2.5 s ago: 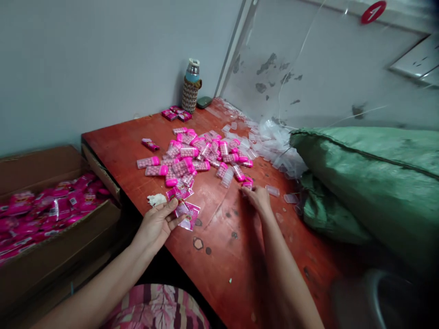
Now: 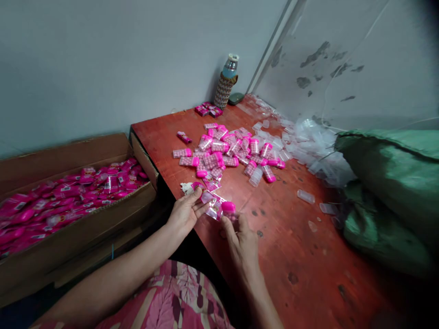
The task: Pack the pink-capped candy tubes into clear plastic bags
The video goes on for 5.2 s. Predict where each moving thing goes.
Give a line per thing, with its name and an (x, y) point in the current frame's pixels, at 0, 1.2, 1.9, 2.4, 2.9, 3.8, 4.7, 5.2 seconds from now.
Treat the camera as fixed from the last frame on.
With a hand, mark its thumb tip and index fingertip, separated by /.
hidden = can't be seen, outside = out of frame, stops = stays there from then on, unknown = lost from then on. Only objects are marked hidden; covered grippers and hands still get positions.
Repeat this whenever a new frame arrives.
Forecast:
pink printed plastic sleeve: (203, 194) (211, 195) (222, 194) (226, 201) (218, 202) hidden hidden hidden
pink printed plastic sleeve: hidden hidden hidden hidden hidden (222, 204) (208, 198) (205, 193)
empty clear plastic tube: (256, 176) (256, 176) (256, 176) (256, 176) (256, 176) (256, 176) (256, 176) (255, 167)
left hand: (201, 190)/(201, 189) (211, 194)/(211, 197) (227, 205)/(224, 202) (232, 214)/(227, 218) (226, 217)/(225, 224) (216, 211)/(223, 204) (210, 201)/(208, 203) (207, 195)/(204, 199)

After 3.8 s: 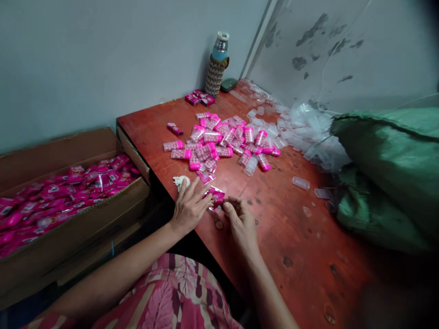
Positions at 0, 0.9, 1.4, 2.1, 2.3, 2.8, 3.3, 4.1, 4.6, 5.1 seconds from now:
pink-capped candy tube: (263, 162) (263, 162) (263, 162) (263, 162) (268, 161) (260, 186) (236, 193) (211, 201) (212, 202) (211, 198)
pink printed plastic sleeve: (215, 196) (201, 192) (197, 186) (201, 187) (202, 185) (202, 184) (198, 182) (200, 182) (207, 182) (210, 183)
empty clear plastic tube: (250, 165) (250, 165) (249, 157) (307, 177) (302, 181) stops
left hand: (210, 203)/(216, 196) (202, 194)/(201, 196) (199, 188)/(196, 192) (203, 189)/(203, 190) (202, 188)/(202, 188) (202, 186)/(202, 187) (197, 182)/(195, 182) (202, 182)/(201, 188) (212, 191)/(210, 192) (213, 194)/(213, 206)

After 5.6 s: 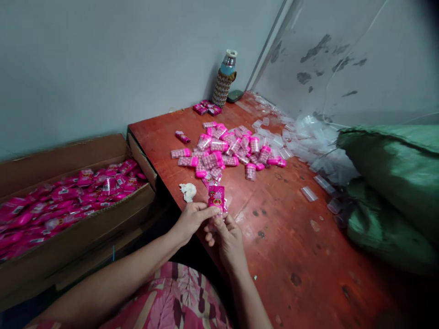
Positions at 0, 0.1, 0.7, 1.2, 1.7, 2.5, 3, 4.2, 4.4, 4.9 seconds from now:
pink-capped candy tube: (216, 208) (213, 208) (131, 164) hidden hidden hidden hidden hidden hidden hidden
pink printed plastic sleeve: (216, 197) (211, 193) (131, 165) hidden hidden hidden hidden hidden hidden hidden
pink-capped candy tube: (250, 171) (250, 171) (250, 171) (250, 171) (250, 171) (250, 170) (222, 214) (222, 210) (218, 210) (142, 165)
pink printed plastic sleeve: hidden hidden hidden (219, 206) (226, 204) (202, 194) (207, 193) (222, 198) (216, 194) (142, 165)
left hand: (219, 206)/(217, 220) (215, 204)/(215, 215) (152, 175)/(158, 171) (220, 219)/(228, 214) (225, 209)/(225, 209) (206, 195)/(205, 198) (207, 192)/(205, 191) (224, 205)/(222, 218) (220, 203)/(220, 211) (158, 177)/(171, 173)
right hand: (218, 217)/(216, 218) (218, 219)/(217, 214) (233, 215)/(231, 222) (239, 217)/(238, 220) (235, 203)/(240, 198) (249, 173)/(254, 175) (221, 222)/(216, 227) (225, 216)/(218, 221) (222, 221)/(223, 213) (232, 214)/(230, 219)

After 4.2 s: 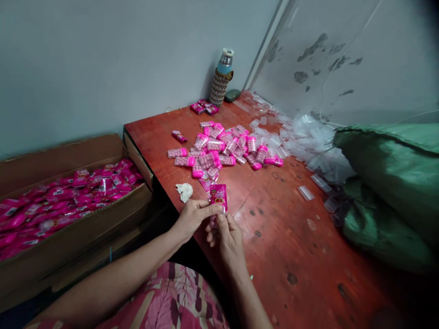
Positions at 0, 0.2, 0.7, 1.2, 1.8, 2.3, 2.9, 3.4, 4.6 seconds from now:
pink-capped candy tube: (217, 210) (214, 211) (136, 165) hidden hidden hidden hidden hidden hidden
pink printed plastic sleeve: (217, 197) (211, 194) (136, 165) hidden hidden hidden hidden hidden hidden
pink printed plastic sleeve: hidden hidden hidden hidden (220, 205) (204, 199) (179, 194) (164, 176) (182, 183)
left hand: (220, 205)/(217, 218) (216, 203)/(215, 211) (152, 177)/(166, 173) (197, 202)/(200, 193) (221, 217)/(228, 208) (208, 200)/(206, 207) (181, 190)/(179, 198) (163, 174)/(165, 178) (184, 181)/(184, 185)
right hand: (220, 216)/(214, 221) (218, 221)/(219, 213) (228, 214)/(226, 219) (236, 217)/(233, 223) (232, 210)/(235, 205) (215, 191)/(216, 190) (203, 152)/(212, 150) (206, 156)/(210, 156) unknown

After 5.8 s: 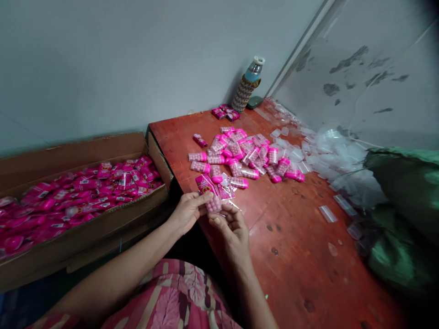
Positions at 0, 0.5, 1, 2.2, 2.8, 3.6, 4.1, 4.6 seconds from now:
pink-capped candy tube: (213, 202) (142, 161) hidden hidden hidden hidden hidden hidden
pink printed plastic sleeve: (206, 188) (142, 161) hidden hidden hidden hidden hidden hidden
pink-capped candy tube: (239, 183) (239, 183) (239, 183) hidden (245, 189) (221, 206) stops
pink printed plastic sleeve: hidden hidden (231, 214) (224, 206) (208, 191) (209, 190) (216, 188) (217, 189)
left hand: (216, 197)/(216, 201) (167, 173)/(180, 168) (211, 206)/(215, 199) (225, 206)/(221, 211) (210, 188)/(208, 191) (213, 189)/(210, 192) (224, 198)/(220, 202) (223, 199)/(220, 205)
right hand: (217, 217)/(223, 206) (238, 210)/(240, 209) (248, 215)/(247, 216) (233, 188)/(234, 180) (247, 189)/(252, 185) (217, 213)/(219, 212) stops

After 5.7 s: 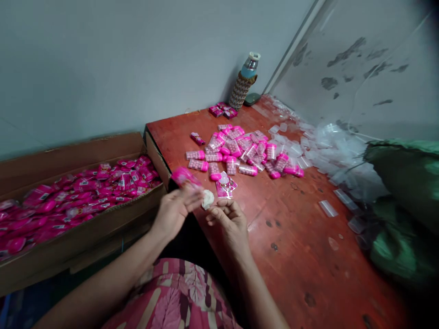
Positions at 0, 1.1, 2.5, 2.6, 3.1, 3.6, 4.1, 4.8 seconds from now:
pink printed plastic sleeve: hidden (229, 185) (190, 188) (194, 188) (200, 194) (197, 192) (196, 193) (184, 193)
left hand: (187, 186)/(194, 189) (226, 197)/(231, 191) (193, 185)/(194, 184) (197, 187)/(198, 187) (199, 192)/(200, 198) (196, 191)/(199, 196) (196, 189)/(200, 195) (187, 187)/(184, 193)
right hand: (215, 208)/(220, 205) (244, 204)/(243, 203) (209, 179)/(209, 169) (205, 184)/(206, 176) (241, 195)/(245, 190) (204, 184)/(207, 180) (227, 189)/(232, 182) (207, 172)/(219, 169)

